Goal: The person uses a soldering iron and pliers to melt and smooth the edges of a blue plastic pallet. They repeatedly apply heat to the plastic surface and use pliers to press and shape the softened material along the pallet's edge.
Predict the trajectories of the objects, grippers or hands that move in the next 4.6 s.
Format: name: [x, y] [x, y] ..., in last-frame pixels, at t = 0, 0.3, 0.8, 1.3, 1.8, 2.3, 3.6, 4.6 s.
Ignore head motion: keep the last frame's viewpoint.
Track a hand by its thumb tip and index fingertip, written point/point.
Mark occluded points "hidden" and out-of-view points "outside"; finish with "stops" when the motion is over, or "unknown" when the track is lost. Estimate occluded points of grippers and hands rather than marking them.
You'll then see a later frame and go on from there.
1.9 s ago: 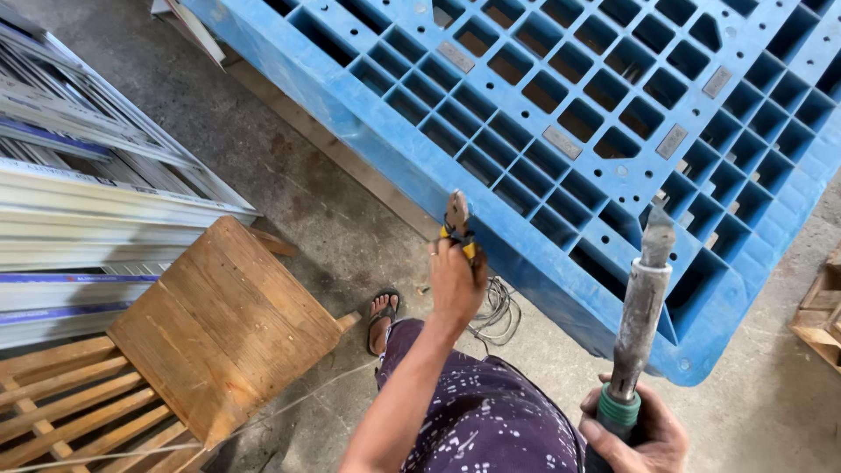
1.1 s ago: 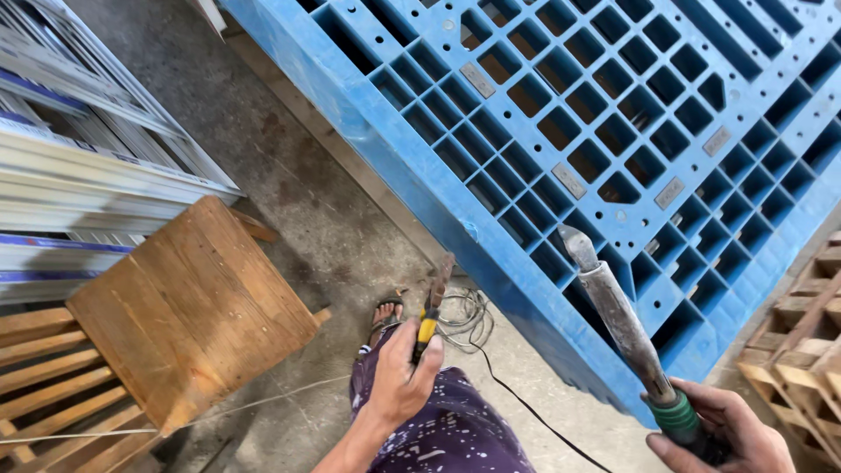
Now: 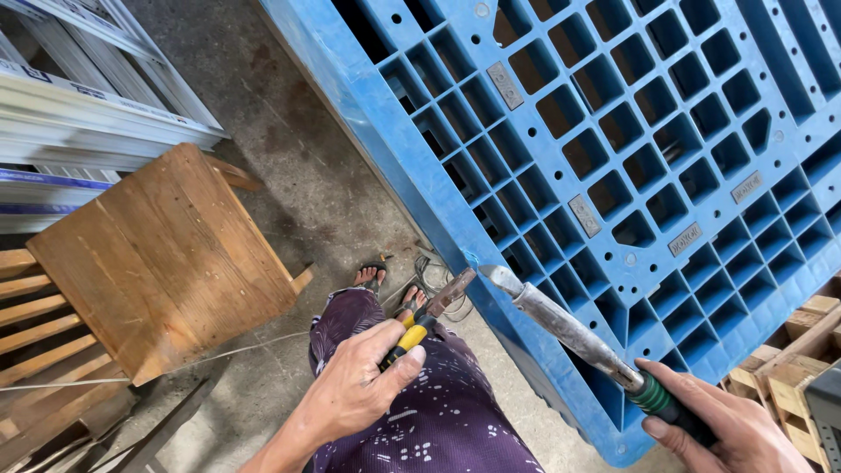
left hand: [424, 351]/[404, 346] [430, 351]/[402, 355] [435, 353]/[407, 357] [436, 352]/[409, 356] [436, 353]/[412, 355] [433, 353]/[414, 352] [434, 358]/[416, 353] [435, 360]/[414, 365]
right hand: [649, 432]/[644, 366] [645, 429]/[637, 367] [642, 435]/[643, 368] [651, 442]/[652, 373] [656, 438]/[656, 370] [654, 429]/[653, 363] [672, 422]/[667, 357] [667, 414]/[658, 346]

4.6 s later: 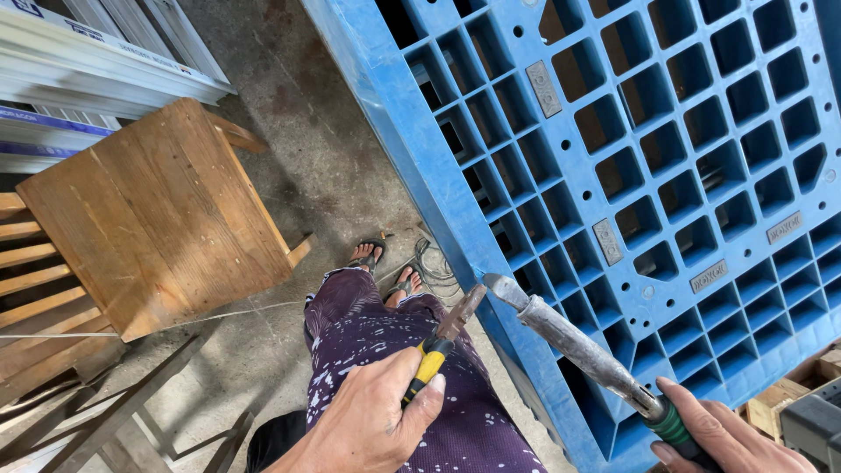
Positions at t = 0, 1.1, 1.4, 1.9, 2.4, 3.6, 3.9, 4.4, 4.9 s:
green-handled soldering iron: [608, 373] [612, 369] [614, 370] [617, 365] [622, 358] [616, 361] [608, 357] [615, 358] [616, 357]
right hand: [661, 447]/[663, 378] [662, 444]/[667, 376] [673, 450]/[668, 378] [672, 445]/[669, 371] [674, 442]/[678, 369] [661, 441]/[668, 371] [658, 438]/[662, 369] [662, 438]/[665, 369] [666, 435]/[669, 367]

